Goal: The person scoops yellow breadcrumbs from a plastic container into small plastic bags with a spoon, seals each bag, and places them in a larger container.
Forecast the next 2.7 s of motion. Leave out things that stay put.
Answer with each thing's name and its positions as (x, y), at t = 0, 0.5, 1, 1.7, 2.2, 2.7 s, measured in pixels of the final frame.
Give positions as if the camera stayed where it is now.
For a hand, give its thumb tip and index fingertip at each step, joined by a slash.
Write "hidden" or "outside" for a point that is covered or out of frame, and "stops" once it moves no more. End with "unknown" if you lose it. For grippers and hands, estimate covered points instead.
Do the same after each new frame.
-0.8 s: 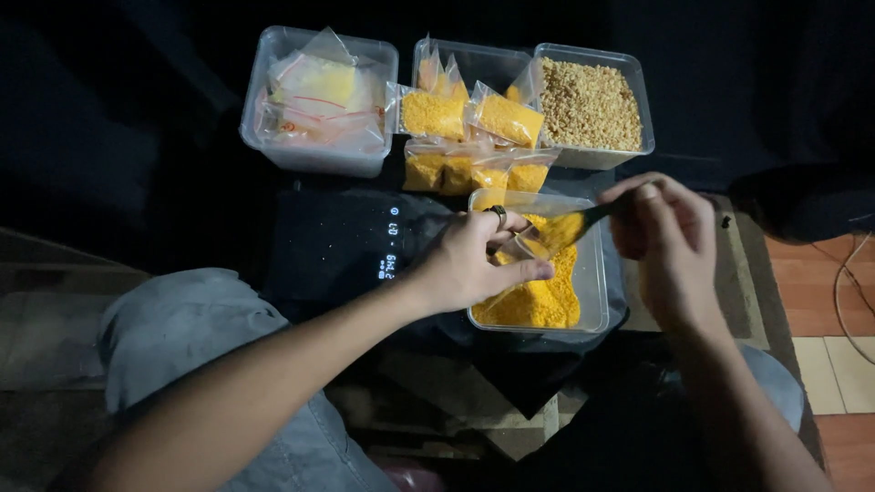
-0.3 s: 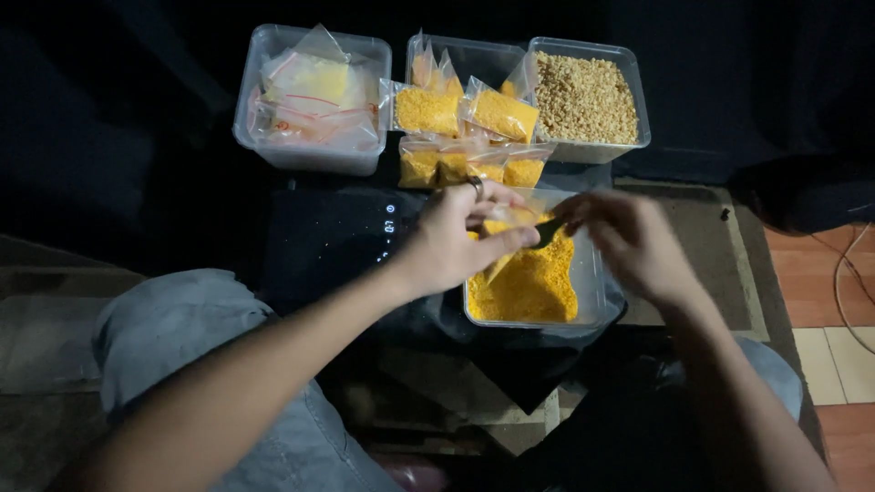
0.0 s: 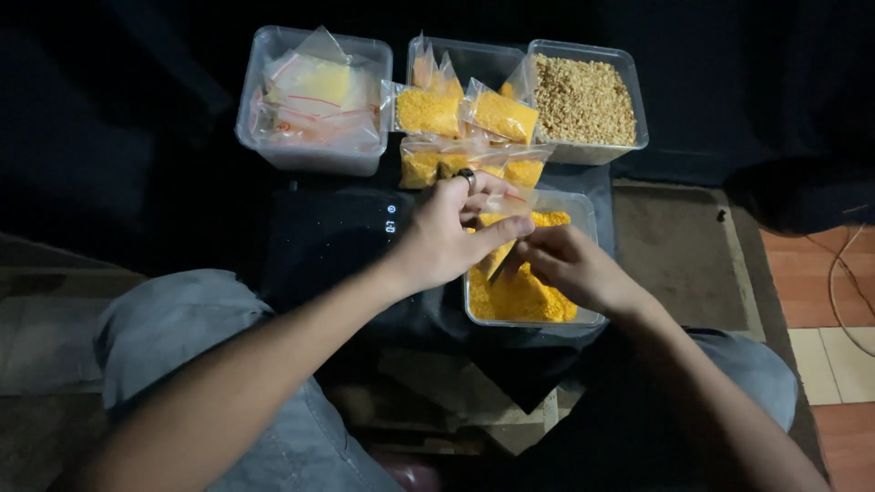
green plastic spoon: (511, 264) (552, 227) (566, 204) (556, 216) (550, 223) (573, 199)
left hand: (531, 221)/(519, 194) (521, 222)/(511, 191) (545, 257)/(535, 208) (529, 224)/(515, 185) (527, 235)/(515, 196) (539, 258)/(527, 215)
right hand: (516, 244)/(505, 272) (586, 186)/(563, 205) (620, 179)/(579, 183) (523, 239)/(507, 253) (579, 194)/(552, 209) (623, 171)/(583, 179)

